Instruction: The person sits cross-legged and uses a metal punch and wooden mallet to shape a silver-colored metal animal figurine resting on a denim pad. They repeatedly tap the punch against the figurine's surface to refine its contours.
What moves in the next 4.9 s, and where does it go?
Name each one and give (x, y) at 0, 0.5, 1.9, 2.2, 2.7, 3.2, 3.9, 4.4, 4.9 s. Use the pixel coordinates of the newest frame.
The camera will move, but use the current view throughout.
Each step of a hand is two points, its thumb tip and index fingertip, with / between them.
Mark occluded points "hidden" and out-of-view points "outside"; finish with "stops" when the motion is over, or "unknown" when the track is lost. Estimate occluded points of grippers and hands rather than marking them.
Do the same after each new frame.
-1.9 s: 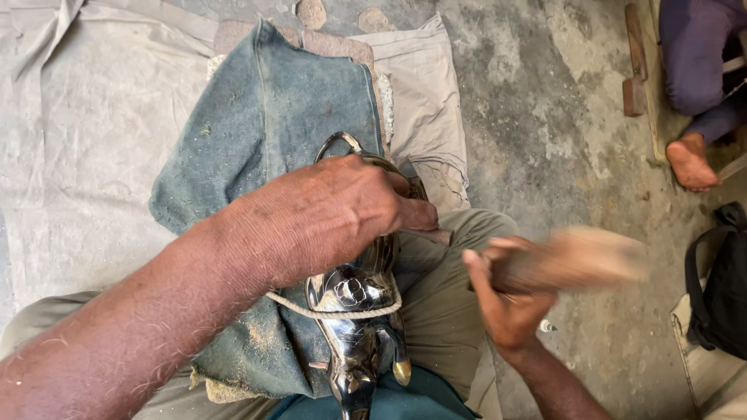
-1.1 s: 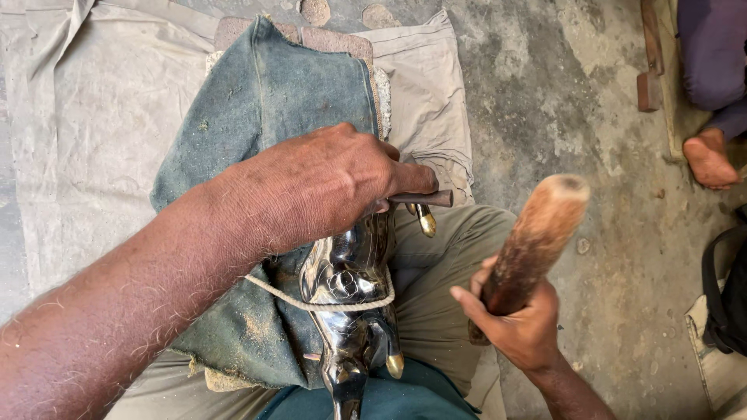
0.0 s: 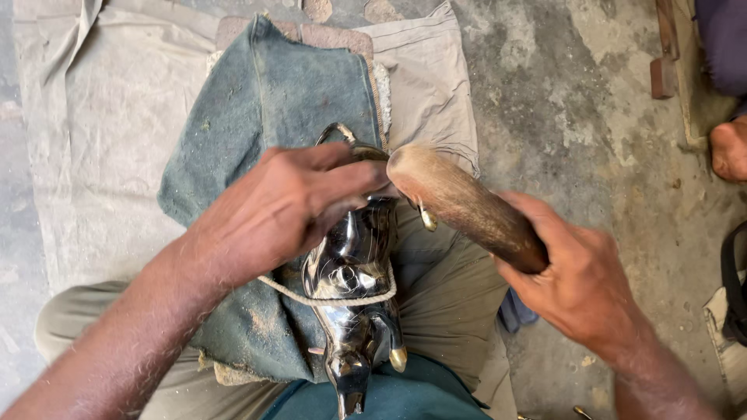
wooden mallet stick: (469, 210) (410, 97) (572, 197) (512, 210) (544, 227) (565, 132) (444, 105) (447, 95) (605, 46)
metal punch: (383, 190) (311, 168) (415, 165) (416, 174) (416, 196) (400, 150) (381, 132) (353, 135) (310, 150)
left hand: (365, 194)/(380, 182) (335, 197)/(309, 157) (393, 190)/(424, 153) (393, 186)/(420, 164) (381, 173)/(418, 183) (351, 152)/(397, 141) (367, 171)/(375, 119) (355, 176)/(348, 129) (342, 170)/(307, 149)
right hand: (500, 261)/(508, 202) (516, 154)/(480, 76) (487, 272)/(499, 219) (473, 277)/(493, 248) (463, 256)/(482, 240) (493, 206)/(528, 144) (502, 163)/(497, 98) (509, 143)/(502, 63) (558, 110)/(594, 18)

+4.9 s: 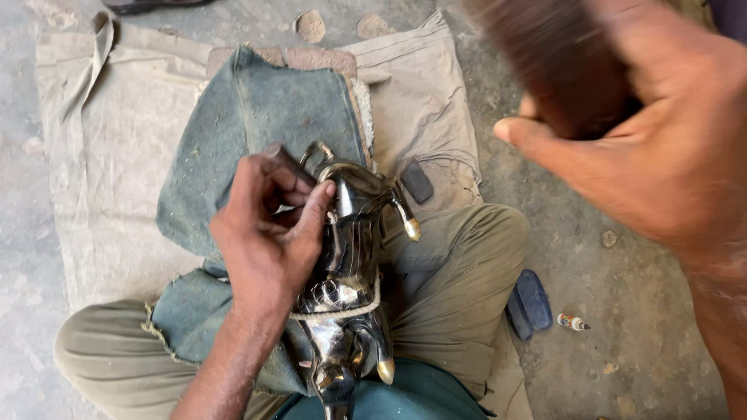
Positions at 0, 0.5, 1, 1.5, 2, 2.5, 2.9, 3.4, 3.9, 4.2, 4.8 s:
wooden mallet stick: (554, 52) (324, 26) (372, 72) (419, 23) (444, 82) (475, 130) (484, 166) (580, 206) (466, 225) (467, 217) (469, 103)
metal punch: (294, 168) (290, 167) (308, 150) (307, 151) (332, 145) (354, 149) (378, 161) (401, 204) (403, 215) (384, 202) (293, 189)
left hand: (327, 185)/(291, 168) (328, 184)/(294, 183) (335, 182)/(306, 148) (335, 182)/(308, 148) (348, 188)/(326, 139) (357, 193)/(350, 138) (365, 201)/(373, 153) (376, 218)/(411, 193) (362, 188)/(411, 200) (321, 190)/(408, 186) (331, 201)/(294, 199)
right hand: (519, 117)/(540, 27) (479, 86)/(448, 6) (481, 97)/(450, 46) (491, 98)/(469, 34) (520, 126)/(498, 72) (529, 169)/(522, 97) (512, 220)/(519, 160) (475, 250)/(496, 244) (456, 251)/(471, 243) (446, 254)/(458, 240) (517, 195)/(531, 98)

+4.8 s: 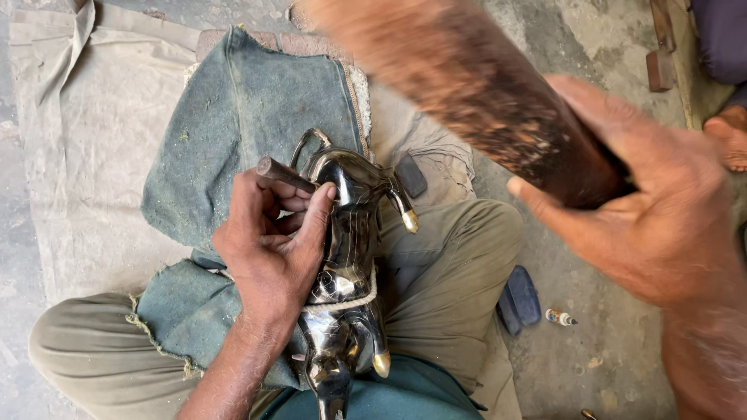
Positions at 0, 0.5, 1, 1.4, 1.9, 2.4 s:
wooden mallet stick: (473, 87) (390, 133) (474, 123) (477, 141) (479, 168) (629, 198)
metal punch: (287, 176) (306, 180) (350, 146) (337, 147) (369, 168) (385, 192)
left hand: (326, 189)/(289, 186) (333, 190)/(300, 177) (353, 189)/(343, 147) (349, 187)/(333, 142) (365, 199)/(373, 154) (361, 210)/(384, 175)
right hand: (518, 182)/(537, 82) (505, 143)/(465, 55) (540, 166)/(525, 111) (545, 183)/(540, 129) (525, 216)/(539, 172) (512, 256)/(542, 231)

